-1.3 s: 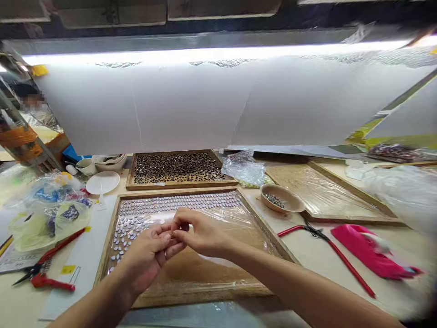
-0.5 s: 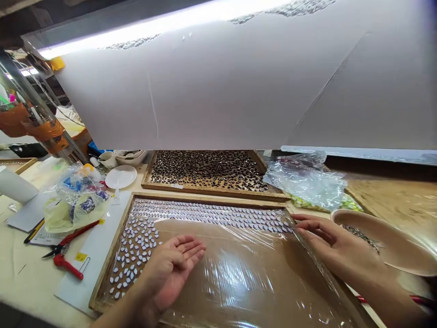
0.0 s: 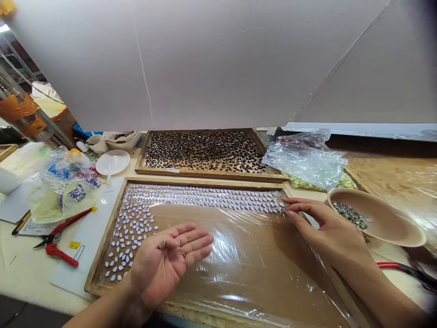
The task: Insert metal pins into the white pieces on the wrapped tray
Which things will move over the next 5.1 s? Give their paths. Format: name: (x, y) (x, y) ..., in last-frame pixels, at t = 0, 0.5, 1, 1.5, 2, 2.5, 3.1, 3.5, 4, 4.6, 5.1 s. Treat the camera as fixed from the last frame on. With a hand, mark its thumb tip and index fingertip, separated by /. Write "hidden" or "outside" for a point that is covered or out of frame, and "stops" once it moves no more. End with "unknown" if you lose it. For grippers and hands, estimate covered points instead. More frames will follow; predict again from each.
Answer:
single thin metal pin: (182, 251) (192, 277) (191, 278) (186, 276) (186, 277) (184, 273) (171, 251) (172, 253) (176, 258) (178, 262) (177, 261)
left hand: (183, 250)/(193, 226) (204, 267)/(206, 246) (197, 256)/(201, 242) (196, 250)/(199, 242) (196, 250)/(199, 242) (193, 246)/(196, 238) (161, 218)/(177, 217) (164, 219)/(174, 221) (175, 227)/(184, 223) (183, 236)/(188, 229) (181, 233)/(186, 227)
right hand: (290, 212)/(288, 212) (292, 212)/(292, 211) (197, 200)/(195, 203) (170, 199)/(167, 203) (167, 199)/(167, 203) (167, 200)/(166, 204) (178, 230)/(171, 237) (181, 234)/(171, 237) (180, 210)/(176, 214) (168, 195)/(169, 198) (168, 196)/(169, 198)

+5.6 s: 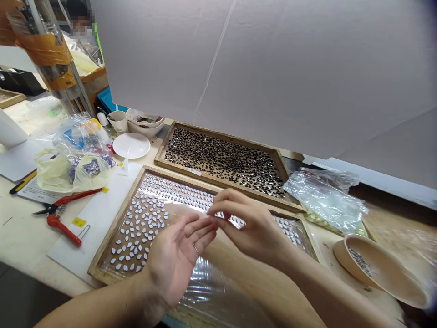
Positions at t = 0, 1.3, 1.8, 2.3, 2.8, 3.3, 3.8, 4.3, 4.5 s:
left hand: (187, 215)/(200, 215) (206, 243)/(208, 226) (207, 246)/(208, 227) (205, 244)/(206, 223) (204, 246)/(215, 218) (201, 240)/(211, 217) (209, 246)/(212, 226) (209, 248)/(212, 227) (209, 252)/(212, 228)
right hand: (211, 214)/(206, 216) (189, 187)/(190, 192) (187, 187)/(189, 191) (194, 188)/(189, 188) (205, 235)/(194, 239) (210, 217)/(209, 222) (192, 183)/(191, 186) stops

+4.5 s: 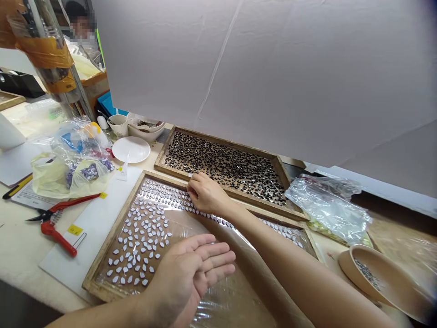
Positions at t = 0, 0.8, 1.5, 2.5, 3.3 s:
left hand: (212, 266)/(214, 239) (203, 251)/(207, 226) (211, 269)/(218, 232) (218, 294)/(229, 278) (232, 288)/(239, 276)
right hand: (191, 190)/(190, 193) (205, 206)/(197, 206) (211, 239)/(205, 244) (195, 193)/(192, 197) (346, 234)/(326, 223)

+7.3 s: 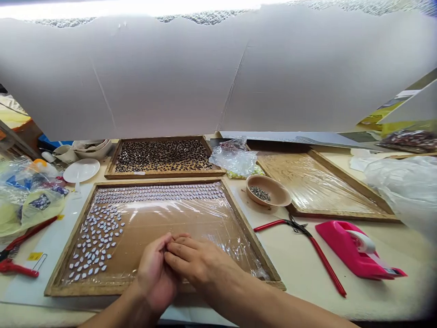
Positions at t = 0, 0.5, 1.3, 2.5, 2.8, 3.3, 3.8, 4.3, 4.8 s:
handful of small metal pins: hidden (146, 245) (137, 237) (139, 243) (135, 250) (125, 238) (126, 226) stops
left hand: (173, 236)/(184, 234) (154, 227)/(160, 229) (143, 221)/(148, 220) (148, 226)/(149, 225) (146, 235)/(152, 232) (131, 233)/(137, 226) (135, 214)/(138, 215) stops
right hand: (172, 266)/(162, 264) (162, 239)/(141, 245) (156, 227)/(134, 227) (161, 234)/(153, 238) (158, 237)/(154, 242) (149, 200)/(146, 202) (139, 189)/(140, 191) stops

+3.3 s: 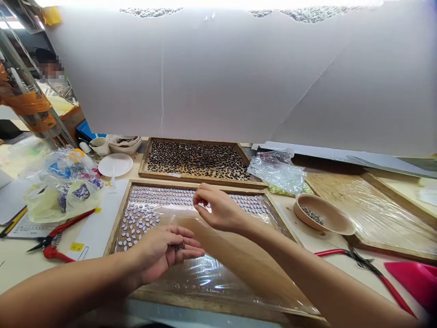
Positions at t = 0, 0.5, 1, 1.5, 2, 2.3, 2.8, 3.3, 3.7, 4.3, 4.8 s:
handful of small metal pins: (180, 246) (176, 231) (175, 230) (174, 229) (169, 223) (169, 222) (170, 224) (171, 222) (174, 231) (175, 229) (171, 225)
left hand: (187, 241)/(193, 235) (185, 219)/(189, 222) (184, 216)/(188, 221) (182, 215)/(187, 220) (174, 207)/(183, 209) (172, 205)/(183, 209) (172, 205)/(183, 208) (186, 226)/(190, 217) (186, 223)/(187, 220) (186, 222)/(187, 221) (178, 213)/(187, 217)
right hand: (199, 206)/(197, 208) (178, 191)/(179, 193) (176, 192)/(177, 194) (175, 191)/(176, 194) (184, 213)/(178, 217) (184, 219)/(179, 223) (185, 220)/(181, 224) (189, 206)/(186, 210) (177, 195)/(176, 198) (175, 195)/(176, 199) (180, 197)/(176, 197)

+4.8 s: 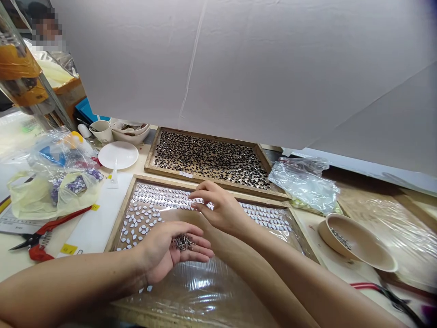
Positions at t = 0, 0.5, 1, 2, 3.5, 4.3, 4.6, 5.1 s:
handful of small metal pins: (182, 242) (182, 241) (182, 239) (184, 238) (185, 244) (185, 250) stops
left hand: (193, 227)/(203, 235) (184, 216)/(199, 222) (188, 219)/(203, 224) (200, 246)/(202, 239) (191, 227)/(204, 229) (201, 242)/(207, 239) (200, 242)/(206, 242) (201, 238)/(206, 243)
right hand: (194, 204)/(188, 203) (199, 232)/(191, 235) (200, 231)/(192, 232) (187, 204)/(184, 207) (201, 236)/(201, 244) (200, 196)/(198, 200) (192, 190)/(191, 195) (191, 190)/(191, 196)

